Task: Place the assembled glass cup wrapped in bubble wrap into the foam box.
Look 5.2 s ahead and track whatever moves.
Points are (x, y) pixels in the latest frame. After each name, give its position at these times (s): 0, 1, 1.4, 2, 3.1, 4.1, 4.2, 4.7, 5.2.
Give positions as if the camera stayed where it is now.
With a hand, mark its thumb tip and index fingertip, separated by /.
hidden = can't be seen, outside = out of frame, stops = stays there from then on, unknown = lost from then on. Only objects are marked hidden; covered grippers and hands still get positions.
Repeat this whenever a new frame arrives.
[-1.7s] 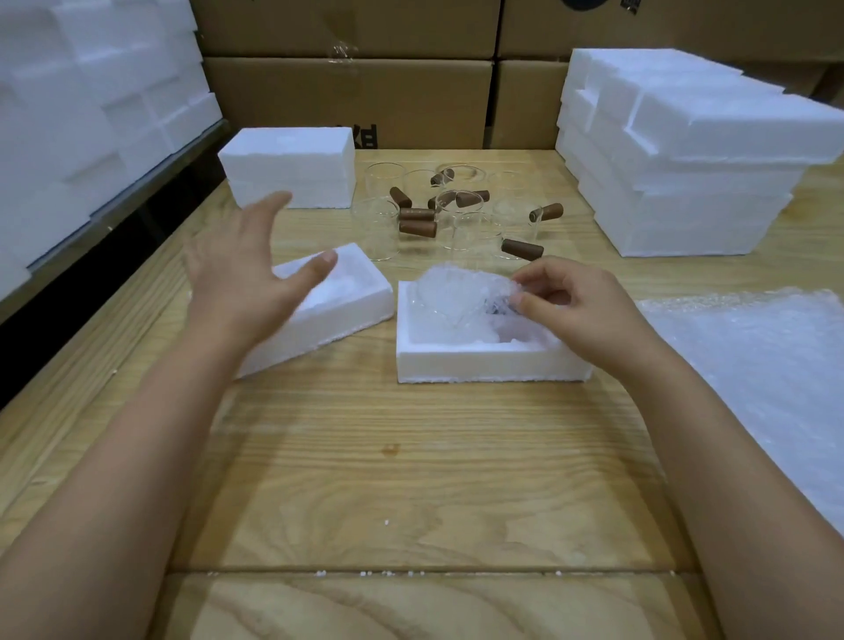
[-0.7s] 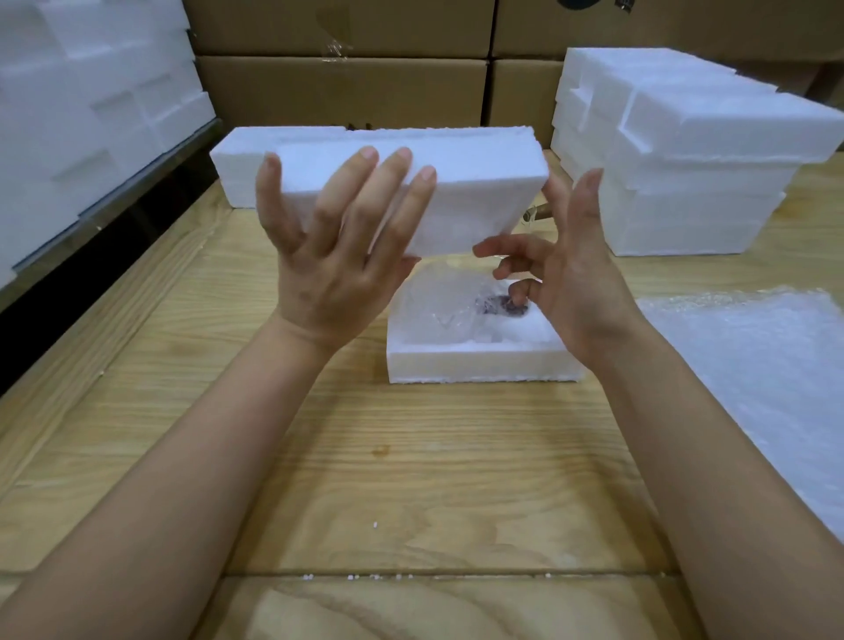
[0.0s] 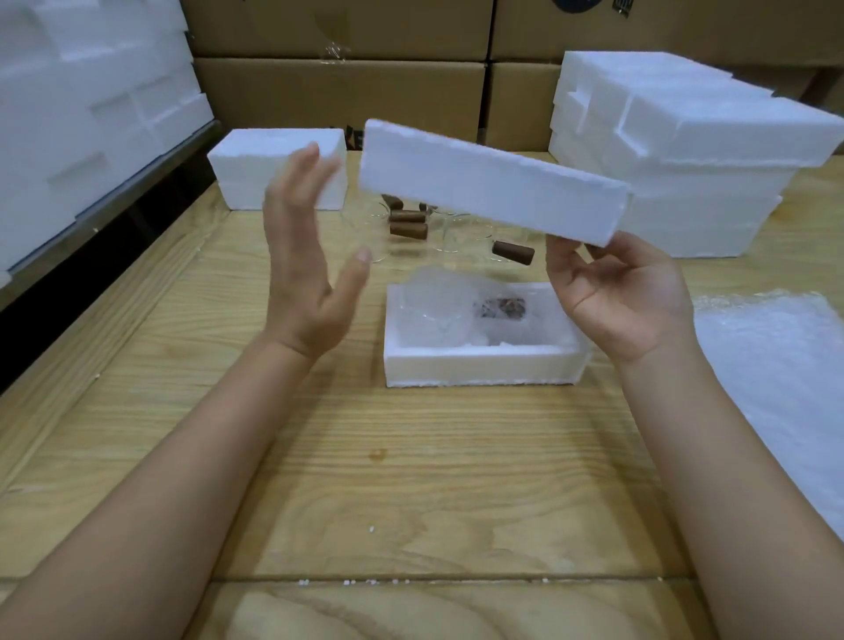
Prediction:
white foam box lid: (491, 182) (487, 289) (484, 290) (489, 292) (319, 50) (262, 89) stops
white foam box base: (485, 344) (485, 344) (474, 363) (478, 362) (325, 119) (270, 135) stops
left hand: (374, 237)/(336, 150) (439, 311)/(430, 260) (417, 310)/(417, 245) (421, 371)/(405, 240) (272, 131)/(233, 58) (213, 114)/(138, 69) (204, 118)/(152, 83) (419, 259)/(399, 232) (424, 260)/(406, 236)
right hand: (585, 232)/(582, 203) (546, 254)/(559, 236) (553, 297)/(563, 247) (520, 383)/(568, 264) (374, 140)/(392, 8) (316, 104)/(383, 27) (376, 90)/(423, 37) (543, 274)/(538, 260) (542, 233)/(537, 249)

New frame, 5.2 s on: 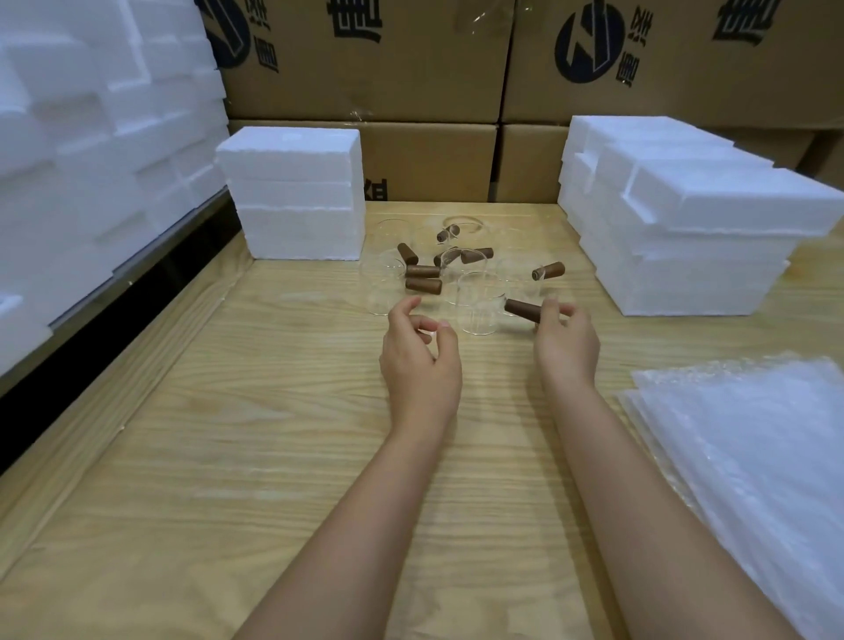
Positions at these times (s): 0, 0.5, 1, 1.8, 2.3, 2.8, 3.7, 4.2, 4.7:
glass cup with wooden handle: (480, 305) (489, 321) (482, 334) (475, 329) (460, 326) (481, 340) (461, 323) (469, 315) (472, 325)
left hand: (439, 320)/(421, 296) (512, 352)/(433, 284) (512, 362)/(469, 306) (476, 343)/(464, 300) (495, 349)/(452, 297) (498, 364)/(476, 297) (488, 354)/(451, 302) (512, 353)/(449, 272) (514, 360)/(451, 265)
right hand: (553, 293)/(549, 306) (566, 303)/(542, 314) (549, 313)/(535, 317) (437, 341)/(506, 302) (480, 319)/(493, 312) (487, 294)/(509, 327) (459, 355)/(488, 308) (522, 298)/(527, 287) (522, 303)/(517, 318)

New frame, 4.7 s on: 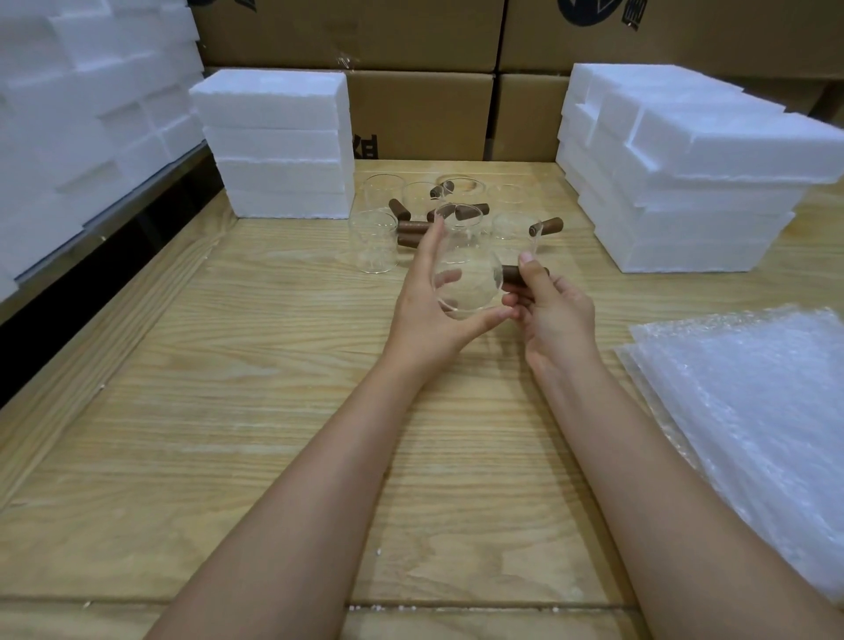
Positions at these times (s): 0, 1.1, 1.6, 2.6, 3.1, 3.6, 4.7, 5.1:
left hand: (511, 313)/(445, 213) (489, 320)/(477, 249) (487, 294)/(444, 234) (484, 315)/(475, 248) (490, 304)/(467, 238) (484, 297)/(455, 237) (502, 298)/(459, 230) (435, 237)/(453, 239)
right hand: (519, 255)/(513, 271) (452, 259)/(501, 262) (466, 291)/(478, 261) (459, 260)/(503, 273) (471, 259)/(496, 267) (436, 288)/(486, 262) (537, 242)/(523, 266) (534, 241)/(532, 241)

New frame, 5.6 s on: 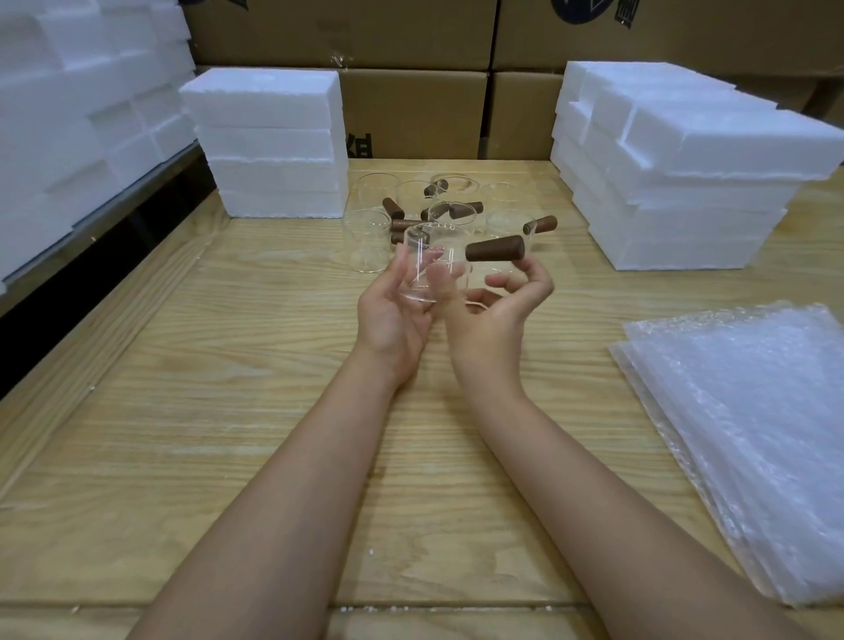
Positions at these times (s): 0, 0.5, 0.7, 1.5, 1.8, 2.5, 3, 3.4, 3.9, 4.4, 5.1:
glass cup with wooden handle: (435, 263) (453, 254) (459, 255) (465, 241) (473, 246) (479, 242) (473, 244) (474, 250) (468, 248) (458, 250) (437, 253)
left hand: (412, 247)/(449, 262) (412, 238)/(448, 245) (437, 257)/(458, 252) (433, 239)/(446, 228) (465, 277)/(450, 225) (473, 269)/(438, 243) (462, 269)/(438, 243) (469, 280)/(443, 238) (459, 252)/(473, 269) (457, 256)/(442, 248) (428, 237)/(452, 254)
right hand: (426, 263)/(504, 255) (450, 261)/(477, 262) (476, 259)/(470, 262) (477, 244)/(489, 238) (513, 256)/(486, 248) (484, 239)/(492, 252) (505, 243)/(469, 255) (489, 240)/(489, 239) (504, 240)/(465, 244) (456, 259)/(469, 246) (464, 248)/(436, 258)

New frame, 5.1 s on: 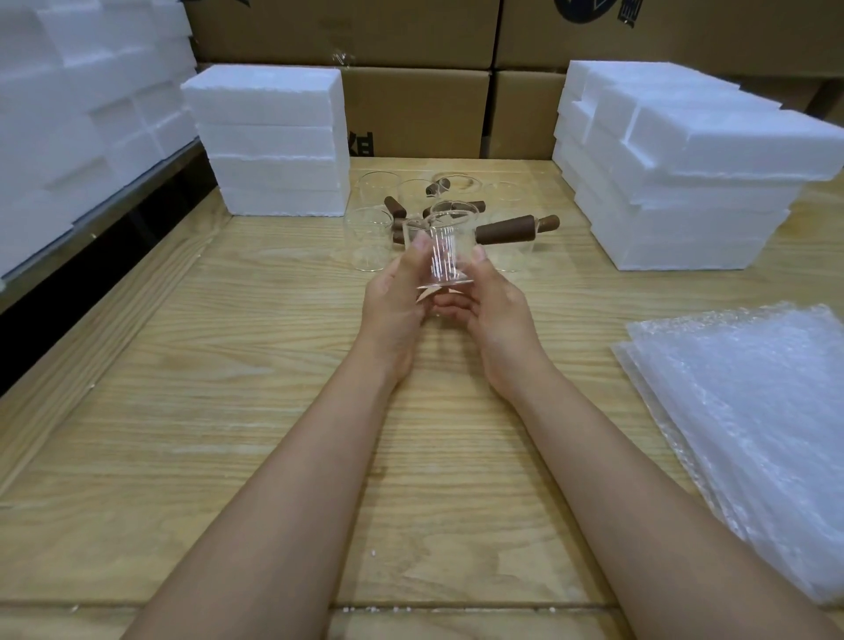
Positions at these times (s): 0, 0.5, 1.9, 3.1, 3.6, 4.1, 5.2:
glass cup with wooden handle: (440, 252) (459, 267) (444, 286) (473, 285) stops
left hand: (431, 236)/(455, 253) (458, 244)/(466, 265) (432, 257)/(472, 275) (490, 321)/(468, 230) (494, 319)/(470, 245) (489, 320)/(465, 248) (493, 322)/(467, 253)
right hand: (467, 247)/(439, 257) (529, 243)/(521, 264) (455, 255)/(458, 246) (549, 269)/(521, 275) (544, 263)/(517, 280) (543, 251)/(522, 271) (541, 241)/(530, 270)

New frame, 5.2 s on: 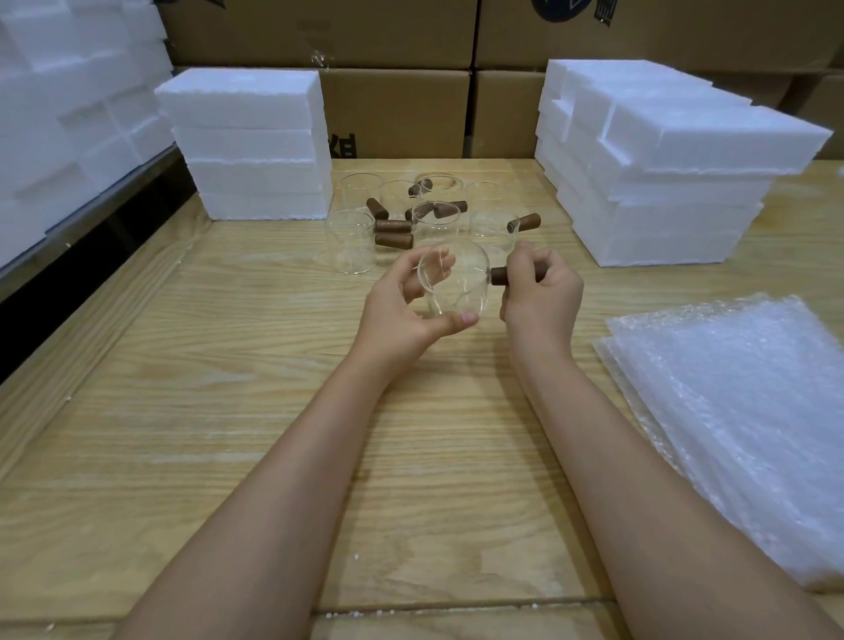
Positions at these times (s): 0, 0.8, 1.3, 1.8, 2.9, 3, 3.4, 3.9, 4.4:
glass cup with wooden handle: (454, 280) (463, 281) (437, 299) (432, 312) (425, 322) stops
bubble wrap bag: (731, 409) (731, 409) (731, 409) (731, 409) (593, 251) (570, 225) (461, 266) (448, 270) (420, 253)
left hand: (474, 321)/(447, 253) (476, 322)/(446, 242) (461, 324)/(429, 275) (449, 338)/(427, 288) (425, 274)/(434, 290) (412, 263)/(427, 273) (407, 248)/(358, 208) (412, 277)/(422, 250) (367, 246)/(352, 201)
right hand: (519, 240)/(510, 269) (530, 247)/(511, 274) (490, 252)/(490, 287) (486, 268)/(490, 295) unknown

